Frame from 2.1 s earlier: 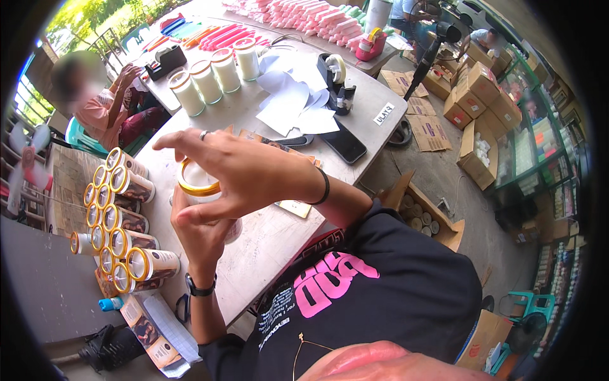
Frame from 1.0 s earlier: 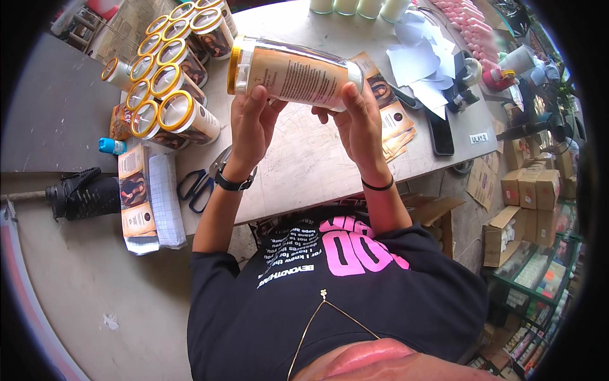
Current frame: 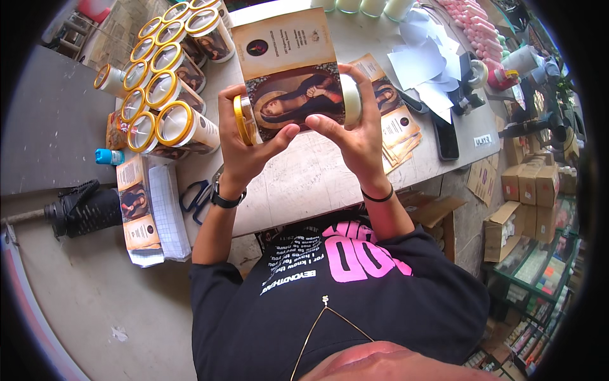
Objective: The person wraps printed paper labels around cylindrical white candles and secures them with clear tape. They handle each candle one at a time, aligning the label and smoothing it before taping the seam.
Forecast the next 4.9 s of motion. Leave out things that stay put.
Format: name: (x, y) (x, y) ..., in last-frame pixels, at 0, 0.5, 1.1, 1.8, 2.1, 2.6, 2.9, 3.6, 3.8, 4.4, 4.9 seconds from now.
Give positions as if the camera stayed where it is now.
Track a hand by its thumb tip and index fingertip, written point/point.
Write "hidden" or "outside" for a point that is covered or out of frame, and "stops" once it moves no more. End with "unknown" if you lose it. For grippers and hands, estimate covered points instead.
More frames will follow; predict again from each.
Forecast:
white glass candle with gold lid: (297, 109) (294, 119) (304, 122) (299, 117) (300, 124) (300, 125) (291, 105) (309, 124) (310, 122) (306, 119) (288, 111)
printed paper label: (290, 81) (288, 84) (296, 96) (290, 91) (294, 103) (289, 114) (290, 105) (307, 125) (310, 124) (308, 120) (290, 112)
left hand: (298, 129)/(253, 89) (301, 148)/(239, 103) (308, 149)/(256, 103) (274, 115)/(250, 82) (275, 118)/(257, 91) (273, 118)/(278, 94) (282, 121)/(251, 92) (314, 157)/(257, 130) (311, 165)/(254, 116) (283, 139)/(258, 102) (257, 126)/(241, 107)
right hand: (308, 119)/(334, 71) (310, 115)/(331, 73) (329, 91)/(339, 75) (308, 118)/(352, 87) (301, 138)/(353, 99) (295, 152)/(364, 68) (294, 144)/(343, 54) (324, 109)/(347, 65) (346, 98)/(352, 64) (369, 114)/(363, 67) (278, 159)/(331, 55)

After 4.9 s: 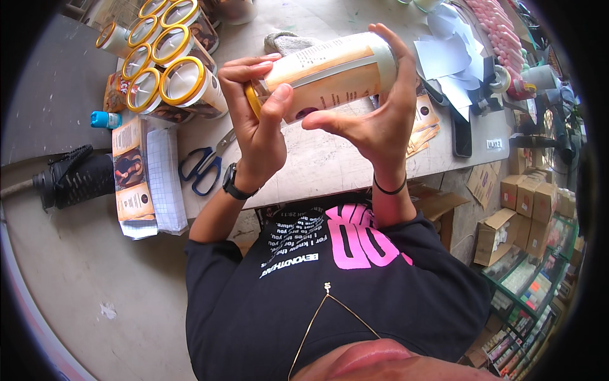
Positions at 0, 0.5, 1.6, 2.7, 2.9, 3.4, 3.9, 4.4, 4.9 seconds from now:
white glass candle with gold lid: (322, 76) (320, 78) (324, 79) (339, 93) (337, 94) (341, 106) (350, 129) (350, 130) (349, 123)
printed paper label: (324, 78) (322, 77) (326, 81) (340, 94) (338, 95) (341, 106) (351, 129) (351, 130) (350, 124)
left hand: (282, 89)/(266, 66) (275, 97)/(262, 75) (282, 89)/(267, 69) (328, 111)/(309, 64) (324, 106)/(309, 72) (331, 117)/(314, 87) (340, 144)/(330, 121) (341, 147)/(332, 123) (338, 143)/(332, 114)
right hand: (303, 128)/(376, 26) (296, 100)/(375, 29) (381, 69)/(376, 31) (365, 104)/(369, 63) (363, 98)/(370, 70) (369, 107)/(369, 102) (510, 114)/(507, 113) (503, 95)/(499, 96) (500, 116)/(495, 115)

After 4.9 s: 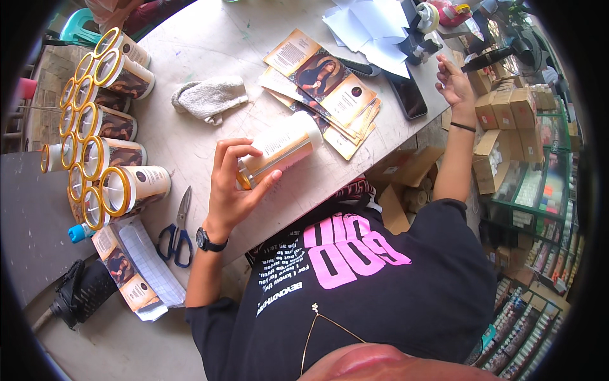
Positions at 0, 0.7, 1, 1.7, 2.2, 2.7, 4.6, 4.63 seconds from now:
white glass candle with gold lid: (279, 150) (279, 148) (274, 152) (276, 153) (276, 153) (276, 152) (273, 139) (272, 139)
printed paper label: (280, 150) (280, 148) (274, 152) (276, 155) (275, 155) (275, 154) (273, 139) (272, 139)
left hand: (276, 173)/(257, 150) (276, 177)/(262, 141) (274, 176)/(266, 143) (273, 176)/(271, 143) (275, 177)/(267, 141) (276, 177)/(266, 140) (266, 166)/(281, 142) (266, 166)/(280, 143)
right hand: (442, 55)/(437, 56) (382, 76)/(376, 79) (299, 144)/(308, 138) (296, 142)/(301, 138) (288, 147)/(303, 140) (289, 151)/(306, 140) (295, 114)/(310, 124) (294, 114)/(309, 124)

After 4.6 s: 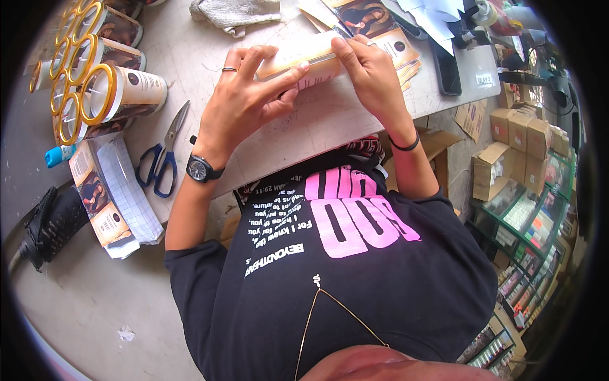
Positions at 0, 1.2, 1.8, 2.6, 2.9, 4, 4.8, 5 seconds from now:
white glass candle with gold lid: (301, 63) (308, 64) (303, 61) (269, 81) (258, 83) (282, 72) (293, 74) (294, 75)
printed paper label: (301, 63) (309, 67) (304, 64) (274, 82) (264, 83) (287, 68) (298, 72) (297, 72)
left hand: (284, 91)/(311, 68) (273, 105)/(294, 70) (275, 101)/(276, 49) (287, 98)/(273, 49) (286, 99)/(272, 48) (289, 100)/(279, 52) (289, 105)/(283, 60) (288, 105)/(284, 61)
right hand: (335, 42)/(344, 60) (490, 30)/(489, 35) (473, 41)/(466, 39) (279, 69)/(281, 59) (277, 71)/(280, 58) (284, 76)/(319, 33) (312, 79)/(308, 47) (308, 80)/(310, 49)

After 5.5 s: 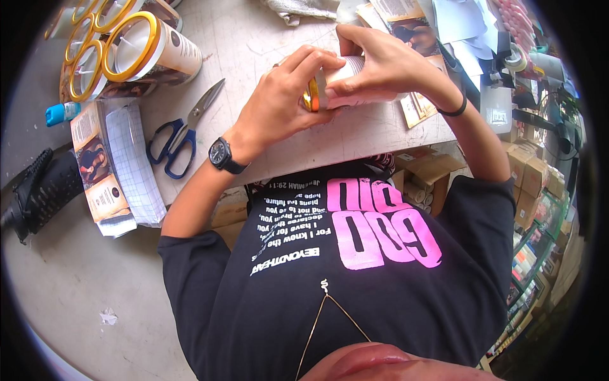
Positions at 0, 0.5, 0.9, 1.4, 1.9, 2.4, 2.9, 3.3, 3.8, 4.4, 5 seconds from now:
white glass candle with gold lid: (348, 81) (358, 89) (349, 89) outside outside stops
printed paper label: (348, 76) (360, 89) (354, 88) (228, 10) outside outside stops
white glass candle with gold lid: hidden hidden hidden outside outside outside outside hidden (304, 22) (309, 13) (309, 13)
left hand: (331, 110)/(342, 64) (331, 111)/(340, 64) (330, 115)/(344, 52) (273, 56)/(240, 54) (300, 65)/(308, 48) (297, 65)/(294, 32) (316, 73)/(325, 48) (314, 74)/(320, 50) (306, 52)/(272, 17) (310, 46)/(267, 7) (313, 49)/(312, 16)
right hand: (335, 92)/(356, 58) (337, 76)/(342, 58) (332, 92)/(332, 61) outside outside (393, 4)/(412, 0) unknown

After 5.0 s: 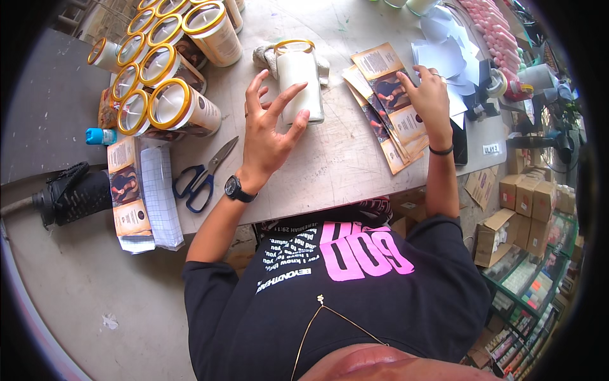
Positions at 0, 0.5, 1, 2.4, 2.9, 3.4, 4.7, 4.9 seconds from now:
white glass candle with gold lid: (299, 83) (299, 83) (323, 87) (306, 103) stops
printed paper label: (392, 91) (392, 91) (392, 91) (392, 91) (392, 91) (398, 88) (380, 144) (370, 140)
grey cloth: (265, 59) (265, 59) (287, 74) (276, 76) (334, 74) stops
left hand: (304, 113)/(303, 86) (280, 81)/(263, 61) (293, 73)/(286, 63) (268, 74)/(266, 65) (267, 69)/(261, 56) (277, 68)/(268, 48) (349, 123)/(353, 102) (345, 116)/(351, 99)
right hand: (401, 74)/(418, 69) (314, 88)/(335, 72) (309, 99)/(339, 69) (295, 103)/(330, 68) (389, 77)/(408, 73) (420, 80)/(427, 84) (357, 137)/(362, 108) (352, 136)/(356, 107)

